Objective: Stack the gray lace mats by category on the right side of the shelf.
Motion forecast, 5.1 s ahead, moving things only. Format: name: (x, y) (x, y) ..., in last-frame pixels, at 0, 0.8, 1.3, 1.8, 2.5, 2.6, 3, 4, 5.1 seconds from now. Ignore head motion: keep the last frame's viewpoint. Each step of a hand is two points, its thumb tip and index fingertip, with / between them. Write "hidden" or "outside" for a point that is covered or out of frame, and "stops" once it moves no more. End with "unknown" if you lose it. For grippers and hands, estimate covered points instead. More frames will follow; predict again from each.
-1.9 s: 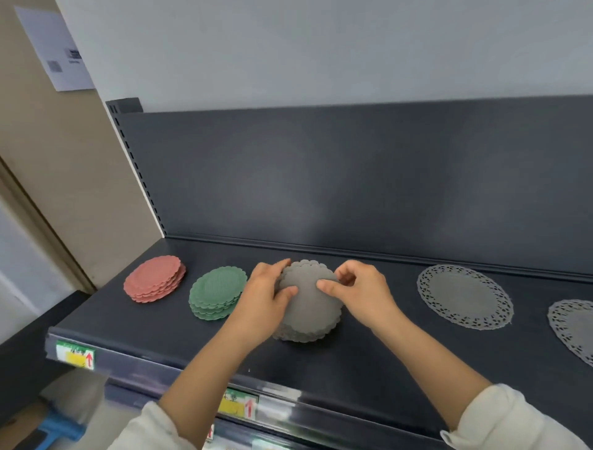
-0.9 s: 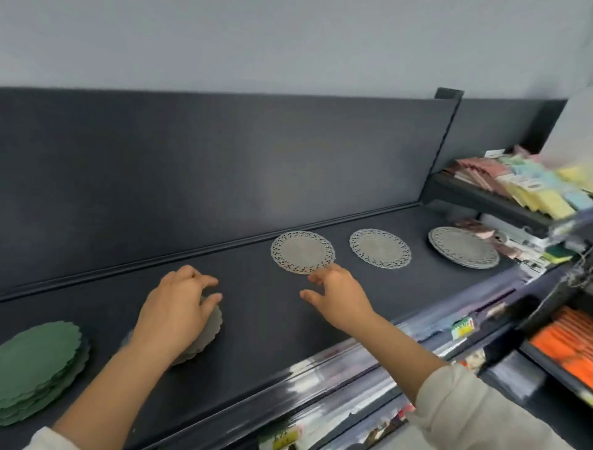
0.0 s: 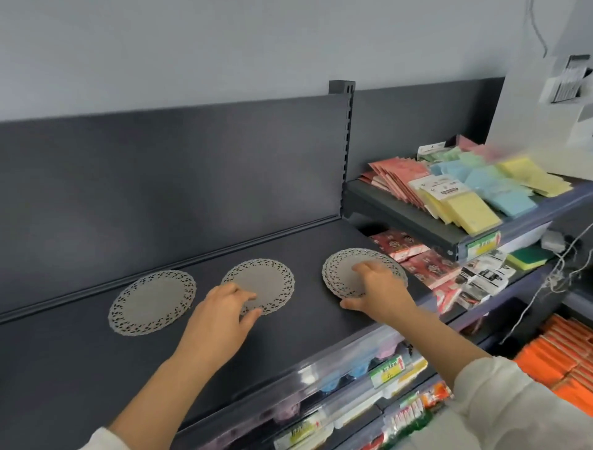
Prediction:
gray lace mat: (153, 302) (153, 302) (153, 302) (153, 302) (153, 302) (154, 302) (160, 300) (350, 267) (350, 281)
gray lace mat: (258, 286) (264, 258) (349, 278) (363, 274) (363, 274) (363, 274) (363, 274) hidden hidden
stack of gray lace mats: (363, 276) (363, 276) (363, 276) (363, 276) (363, 276) (363, 276) (363, 276) (363, 276) (351, 285)
left hand: (262, 302)/(258, 284) (256, 275)/(249, 283) (361, 306)/(356, 304) (274, 276)/(275, 263) (123, 315)/(98, 329) (133, 312)/(106, 318) (144, 316)/(114, 295) (325, 266)/(317, 249) (324, 286)/(315, 260)
right hand: (340, 301)/(355, 266) (346, 286)/(356, 269) (375, 274)/(377, 259) (397, 274)/(401, 259) (193, 290)/(214, 277) (180, 290)/(206, 276) (177, 301)/(187, 277) (376, 259)/(382, 253) (369, 274)/(382, 270)

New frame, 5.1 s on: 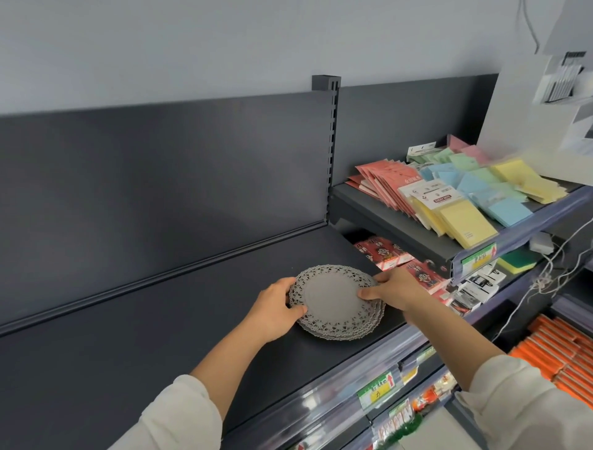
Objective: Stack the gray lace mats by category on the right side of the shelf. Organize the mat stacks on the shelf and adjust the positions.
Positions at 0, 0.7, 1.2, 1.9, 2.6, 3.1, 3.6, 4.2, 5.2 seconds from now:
gray lace mat: (335, 299) (296, 281) (170, 339) outside outside outside outside outside outside
stack of gray lace mats: (336, 304) (296, 279) (167, 337) outside outside outside outside outside outside
left hand: (307, 306)/(297, 275) (271, 291)/(256, 266) (124, 368)/(105, 333) outside unknown
right hand: (356, 292)/(370, 285) (322, 277)/(319, 247) (194, 330)/(179, 296) outside outside outside outside/(19, 414) outside outside

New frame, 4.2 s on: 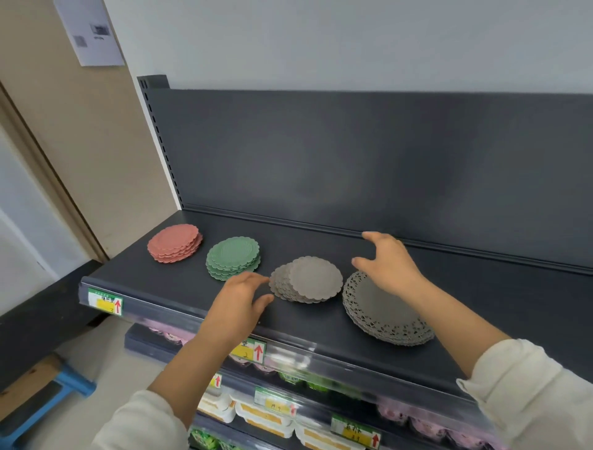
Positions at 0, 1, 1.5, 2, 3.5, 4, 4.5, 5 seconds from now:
stack of pink scalloped coasters: (175, 243) (177, 243) (174, 244) (144, 228) (155, 245) stops
stack of green scalloped coasters: (233, 258) (233, 258) (233, 258) (233, 258) (224, 257) (226, 259) (225, 258) (194, 236)
left hand: (271, 292)/(268, 272) (176, 242)/(168, 228) (170, 253)/(174, 233) (146, 234)/(147, 211) (150, 269)/(165, 225) (170, 232)/(177, 206) (218, 257)/(227, 235) (196, 246)/(199, 218)
right hand: (353, 256)/(364, 228) (196, 228)/(221, 210) (180, 249)/(203, 233) (160, 235)/(155, 210) (209, 278)/(240, 226) (221, 248)/(263, 228) (215, 264)/(244, 256) (204, 247)/(208, 217)

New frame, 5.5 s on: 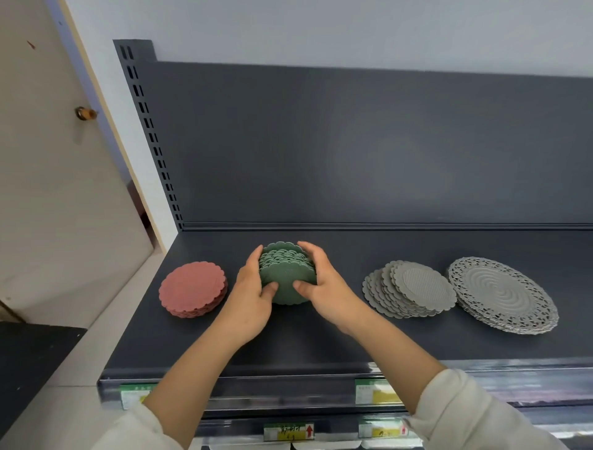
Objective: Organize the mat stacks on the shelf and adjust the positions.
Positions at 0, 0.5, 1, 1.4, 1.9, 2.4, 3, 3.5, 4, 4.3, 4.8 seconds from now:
small gray scalloped coaster: (424, 286) (424, 286) (424, 286) (421, 286) (427, 296) (441, 301) (418, 304) (385, 295) (370, 283) (378, 283) (378, 283)
stack of gray scalloped coasters: (410, 289) (410, 289) (410, 289) (409, 289) (421, 296) (438, 296) (416, 296) (385, 288) (371, 287) (377, 287) (377, 287)
stack of green scalloped coasters: (287, 273) (285, 278) (287, 293) stops
left hand: (275, 279)/(263, 240) (269, 262)/(264, 258) (278, 275)/(285, 269) (312, 264)/(317, 243) (417, 307)/(365, 261) (429, 311)/(427, 260) (403, 294)/(387, 255) (374, 286)/(364, 250) (336, 300)/(328, 270) (328, 302)/(325, 283) (388, 391)/(371, 352)
right hand: (292, 279)/(295, 241) (293, 264)/(299, 264) (333, 257)/(340, 240) (421, 296)/(401, 254) (417, 306)/(406, 262) (423, 313)/(424, 261) (414, 305)/(419, 249) (393, 294)/(390, 249) (390, 282)/(386, 274) (399, 272)/(398, 254) (401, 396)/(395, 356)

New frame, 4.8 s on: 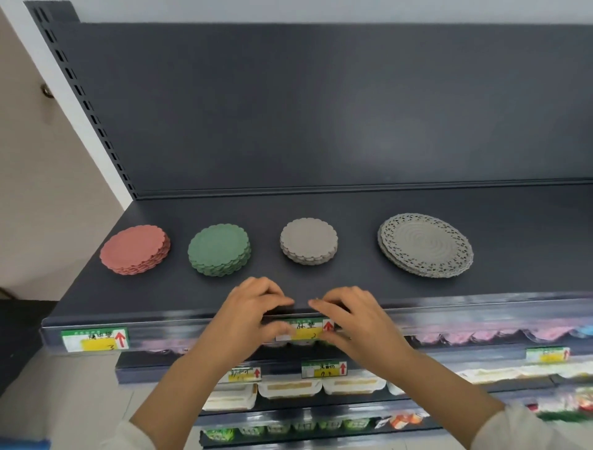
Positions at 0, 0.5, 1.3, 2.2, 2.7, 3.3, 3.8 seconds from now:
gray lace mat: (425, 244) (425, 244) (425, 244) (425, 244) (421, 245) (429, 240) (440, 223)
stack of gray lace mats: (425, 246) (425, 246) (425, 246) (425, 246) (420, 247) (429, 239) (439, 220)
green and yellow price tag: (305, 329) (301, 330) (433, 324) (443, 322) stops
left hand: (296, 326)/(294, 298) (281, 353)/(286, 305) (416, 341)/(411, 303) (409, 262)/(371, 240) (405, 252)/(366, 224) (412, 247)/(375, 215) (418, 221)/(400, 199)
right hand: (319, 334)/(313, 299) (322, 332)/(317, 315) (473, 351)/(452, 315) (470, 247)/(485, 233) (440, 244)/(439, 238) (454, 239)/(451, 216) (459, 226)/(467, 187)

